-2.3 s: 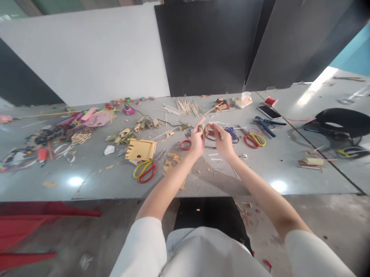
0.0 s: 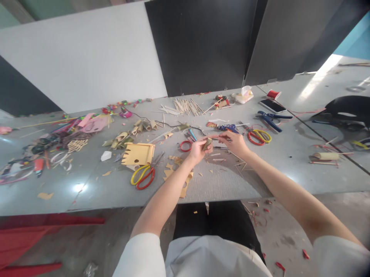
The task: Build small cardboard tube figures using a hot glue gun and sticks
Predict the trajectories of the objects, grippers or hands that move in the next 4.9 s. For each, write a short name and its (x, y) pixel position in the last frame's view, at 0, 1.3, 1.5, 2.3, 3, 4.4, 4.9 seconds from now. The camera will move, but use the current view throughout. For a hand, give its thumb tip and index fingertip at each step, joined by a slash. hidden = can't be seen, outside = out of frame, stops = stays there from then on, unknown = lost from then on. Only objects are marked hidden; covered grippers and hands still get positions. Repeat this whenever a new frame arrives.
blue-handled pliers: (270, 119) (270, 119) (264, 115) (242, 108) stops
left hand: (209, 141)/(217, 138) (208, 140)/(214, 138) (209, 141)/(214, 139) (213, 139)/(215, 135) (212, 137)/(217, 139) (219, 144)/(219, 142) (220, 143)/(218, 141)
right hand: (218, 138)/(218, 139) (272, 126)/(276, 126) (267, 117)/(263, 119) unknown

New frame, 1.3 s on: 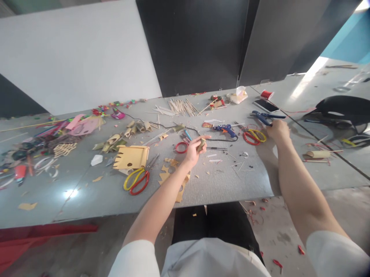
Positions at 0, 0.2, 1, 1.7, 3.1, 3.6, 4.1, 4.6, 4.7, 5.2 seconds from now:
blue-handled pliers: (264, 118) (259, 115) (238, 108) stops
left hand: (204, 141)/(210, 139) (205, 142)/(211, 139) (209, 140)/(211, 136) (208, 138)/(213, 140) (215, 144)/(215, 143) stops
right hand: (267, 126)/(270, 126) (261, 117)/(258, 119) unknown

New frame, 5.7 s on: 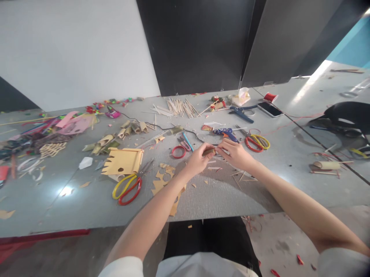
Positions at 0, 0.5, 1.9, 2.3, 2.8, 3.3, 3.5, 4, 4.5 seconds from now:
right hand: (218, 150)/(219, 153) (217, 151)/(215, 145) (219, 147)/(216, 148) stops

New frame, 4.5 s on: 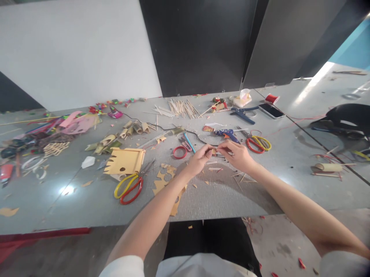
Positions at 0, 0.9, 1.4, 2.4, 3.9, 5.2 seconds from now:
right hand: (219, 150)/(218, 151) (219, 151)/(217, 151) (219, 152)/(217, 152) (218, 152)/(217, 152) (220, 148)/(225, 154) (233, 162)/(234, 162)

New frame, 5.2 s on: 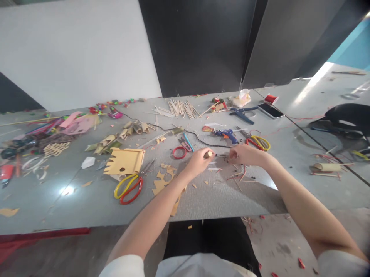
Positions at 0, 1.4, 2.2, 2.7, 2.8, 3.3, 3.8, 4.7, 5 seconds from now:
right hand: (233, 162)/(233, 162) (221, 150)/(221, 150) (218, 152)/(218, 152) (221, 152)/(216, 151) (220, 152)/(216, 152) (220, 153)/(216, 152) (227, 146)/(225, 148) (231, 173)/(231, 172) (231, 178)/(232, 180)

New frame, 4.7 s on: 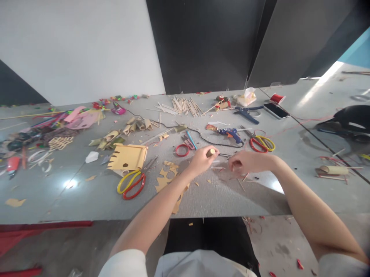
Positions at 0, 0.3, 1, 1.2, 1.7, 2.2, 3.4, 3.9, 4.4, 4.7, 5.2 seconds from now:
right hand: (235, 173)/(234, 172) (234, 178)/(235, 179) (224, 149)/(220, 150) (223, 150)/(215, 149) (221, 152)/(218, 153) (220, 152)/(218, 154) (219, 152)/(219, 154) (219, 152)/(220, 155) (217, 153)/(221, 156) (220, 150)/(218, 151) (221, 150)/(221, 152)

